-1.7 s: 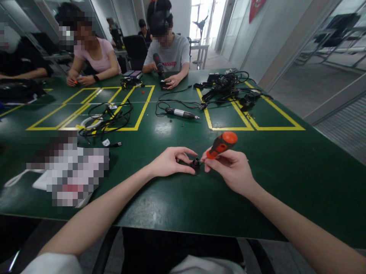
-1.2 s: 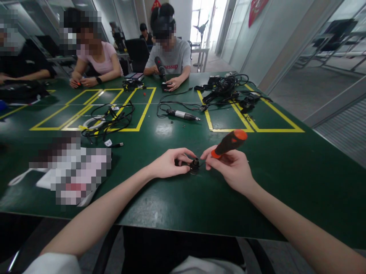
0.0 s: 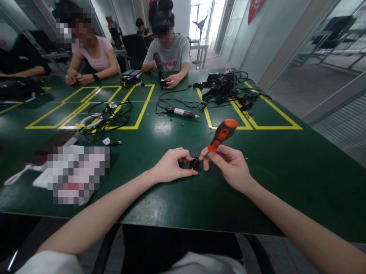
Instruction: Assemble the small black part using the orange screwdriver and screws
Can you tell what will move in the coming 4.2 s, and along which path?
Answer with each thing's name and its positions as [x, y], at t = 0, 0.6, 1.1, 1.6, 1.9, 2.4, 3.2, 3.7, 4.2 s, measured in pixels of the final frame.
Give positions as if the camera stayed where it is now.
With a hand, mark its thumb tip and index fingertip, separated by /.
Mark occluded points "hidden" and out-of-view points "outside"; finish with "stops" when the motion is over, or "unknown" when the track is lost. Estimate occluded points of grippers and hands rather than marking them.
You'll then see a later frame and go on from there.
orange and black screwdriver: [221, 135] [218, 136] [220, 135] [220, 142] [227, 144] [228, 141] [228, 141] [230, 144] [230, 140]
left hand: [198, 175]/[188, 167] [194, 172]/[195, 162] [195, 175]/[191, 164] [199, 179]/[191, 167] [199, 178]/[194, 165] stops

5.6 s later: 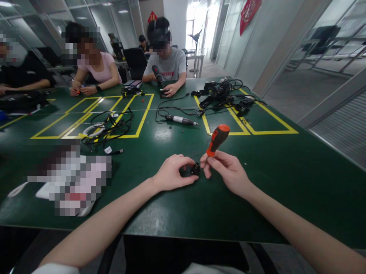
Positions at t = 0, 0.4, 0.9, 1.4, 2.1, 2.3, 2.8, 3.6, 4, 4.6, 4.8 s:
orange and black screwdriver: [217, 140] [220, 143] [221, 145] [221, 146] [220, 143] [223, 151] [222, 148] [221, 142] [223, 146] [220, 146] [220, 142]

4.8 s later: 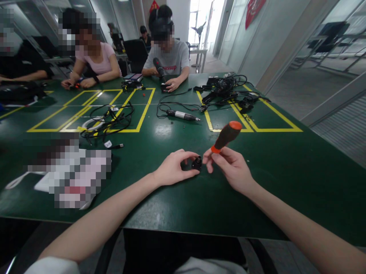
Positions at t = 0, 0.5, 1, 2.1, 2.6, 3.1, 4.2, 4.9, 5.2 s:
orange and black screwdriver: [224, 138] [226, 136] [223, 146] [225, 138] [224, 137] [224, 136] [228, 141] [229, 144] [228, 141]
left hand: [198, 173]/[199, 159] [197, 173]/[195, 162] [196, 173]/[194, 164] [196, 175]/[195, 165] [198, 176]/[194, 166] [198, 175]/[196, 166] [198, 176]/[197, 167] [196, 176]/[198, 165] [198, 179]/[197, 164]
right hand: [211, 154]/[205, 156] [212, 154]/[205, 156] [209, 158]/[205, 164] [212, 155]/[205, 157] [212, 155]/[206, 156] [212, 154]/[205, 153] [213, 159]/[208, 157] [209, 160]/[209, 163] [209, 160]/[209, 158]

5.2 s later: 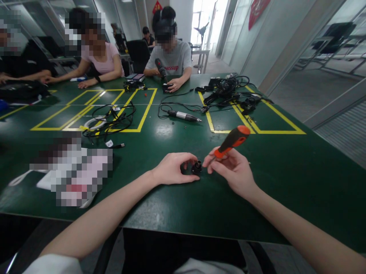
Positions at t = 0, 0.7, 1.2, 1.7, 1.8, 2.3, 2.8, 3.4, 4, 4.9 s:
orange and black screwdriver: [229, 142] [228, 151] [230, 146] [227, 140] [227, 141] [227, 139] [225, 139] [227, 139] [226, 150] [224, 150]
left hand: [198, 180]/[197, 164] [198, 179]/[192, 169] [198, 179]/[192, 170] [198, 179]/[191, 170] [198, 179]/[192, 170] [198, 179]/[191, 170] [198, 179]/[192, 170] [196, 176]/[197, 165] [199, 177]/[196, 167] [195, 178]/[196, 169]

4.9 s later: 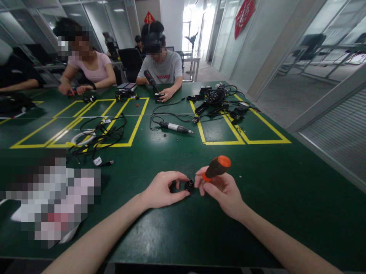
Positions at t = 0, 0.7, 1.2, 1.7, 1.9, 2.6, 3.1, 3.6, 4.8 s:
orange and black screwdriver: [214, 169] [215, 186] [218, 166] [216, 163] [212, 167] [215, 164] [218, 168] [223, 165] [217, 164]
left hand: [188, 194]/[189, 184] [190, 199]/[187, 188] [190, 194]/[186, 186] [191, 196]/[185, 187] [191, 196]/[186, 188] [191, 196]/[189, 182] [193, 194]/[192, 176] [190, 193]/[190, 183] [187, 190]/[188, 182]
right hand: [202, 182]/[197, 182] [199, 187]/[199, 188] [199, 177]/[200, 182] [200, 179]/[199, 179] [200, 179]/[198, 183] [202, 181]/[198, 179] [202, 181]/[199, 179] [201, 179]/[201, 180] [198, 179]/[203, 188]

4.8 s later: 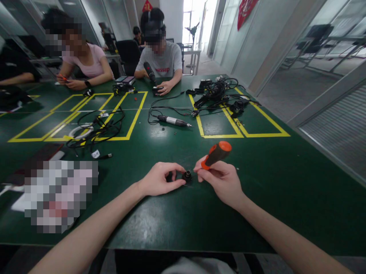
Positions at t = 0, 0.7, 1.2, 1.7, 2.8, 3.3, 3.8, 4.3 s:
orange and black screwdriver: [214, 155] [216, 158] [208, 163] [213, 159] [211, 163] [213, 159] [209, 152] [204, 159]
right hand: [196, 170]/[200, 179] [197, 170]/[197, 169] [197, 176]/[194, 171] [196, 172]/[195, 171] [193, 175]/[196, 175] [194, 172]/[196, 174] [198, 167]/[198, 168] [197, 172]/[194, 174]

